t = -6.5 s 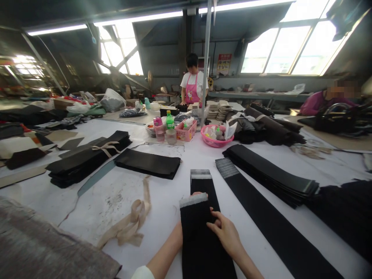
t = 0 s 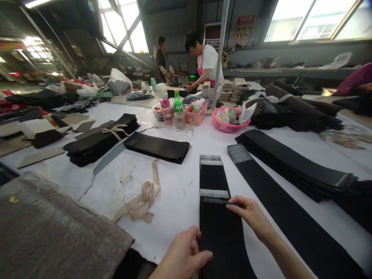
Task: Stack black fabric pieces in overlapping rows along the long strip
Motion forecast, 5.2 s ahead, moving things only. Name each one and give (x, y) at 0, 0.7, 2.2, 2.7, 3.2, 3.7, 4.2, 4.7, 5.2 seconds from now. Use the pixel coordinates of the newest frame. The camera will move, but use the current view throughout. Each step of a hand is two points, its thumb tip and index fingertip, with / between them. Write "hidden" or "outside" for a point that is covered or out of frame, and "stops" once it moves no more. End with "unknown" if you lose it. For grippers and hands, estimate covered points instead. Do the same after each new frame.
black fabric strip with narrow glued edge: (224, 248) (223, 233) (220, 228) (221, 227) (220, 227) (221, 226) (221, 227) (221, 229) (221, 231)
left hand: (211, 253)/(208, 241) (208, 197)/(204, 205) (204, 193)/(201, 201) stops
right hand: (227, 204)/(228, 206) (231, 197)/(234, 205) (227, 194)/(231, 204) stops

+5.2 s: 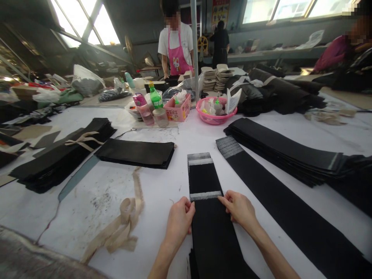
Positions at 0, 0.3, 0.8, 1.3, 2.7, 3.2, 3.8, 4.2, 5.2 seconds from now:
left hand: (194, 202)/(192, 212) (193, 204)/(192, 211) (193, 206)/(196, 199) (200, 211)/(205, 201) (201, 201)/(203, 199) (201, 203)/(205, 196) (197, 204)/(202, 198) (197, 203)/(202, 196) (187, 209)/(194, 202)
right hand: (220, 196)/(226, 206) (221, 197)/(227, 202) (222, 197)/(226, 201) (228, 191)/(228, 194) (209, 198)/(208, 201) (210, 201)/(206, 200) (212, 201)/(208, 201) stops

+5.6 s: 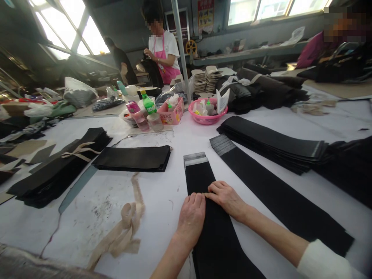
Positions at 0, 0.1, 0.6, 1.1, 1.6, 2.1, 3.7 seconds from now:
black fabric strip with narrow glued edge: (218, 242) (219, 241) (222, 238) (224, 236) (225, 237) (221, 242) (226, 268)
left hand: (201, 203)/(205, 197) (201, 203)/(205, 195) (202, 205)/(208, 193) (206, 204)/(212, 192) (207, 203)/(215, 193) (204, 205)/(210, 195) (202, 214)/(205, 208)
right hand: (209, 197)/(206, 196) (210, 196)/(207, 195) (217, 194)/(214, 194) (219, 194)/(215, 194) (226, 193)/(219, 194) (225, 197)/(213, 191) (215, 220)/(227, 216)

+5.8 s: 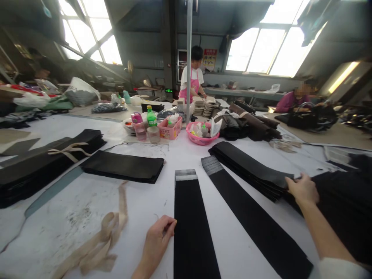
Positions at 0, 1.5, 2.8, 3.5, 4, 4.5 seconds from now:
black fabric strip with pale glued end: (193, 229) (190, 209) (191, 228) (192, 250) (194, 251) (193, 242)
left hand: (175, 222)/(176, 227) (184, 187)/(182, 173) (183, 192)/(180, 180) (180, 205)/(182, 193) (187, 220)/(193, 218) outside/(202, 266)
right hand: (285, 175)/(297, 171) (192, 180)/(189, 176) (193, 199)/(190, 196) (204, 265)/(203, 236) unknown

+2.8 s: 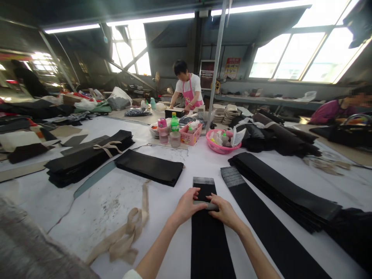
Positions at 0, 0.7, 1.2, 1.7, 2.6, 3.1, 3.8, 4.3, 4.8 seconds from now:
black fabric strip with pale glued end: (210, 244) (211, 270) (213, 272) (213, 260) stops
black fabric strip with narrow glued edge: (266, 232) (266, 232) (266, 232) (266, 232) (266, 232) (266, 232) (266, 232) (278, 240) (281, 243)
left hand: (203, 202)/(200, 189) (199, 216)/(202, 204) (206, 234)/(213, 233) outside outside outside stops
right hand: (212, 212)/(210, 208) outside/(224, 256) unknown

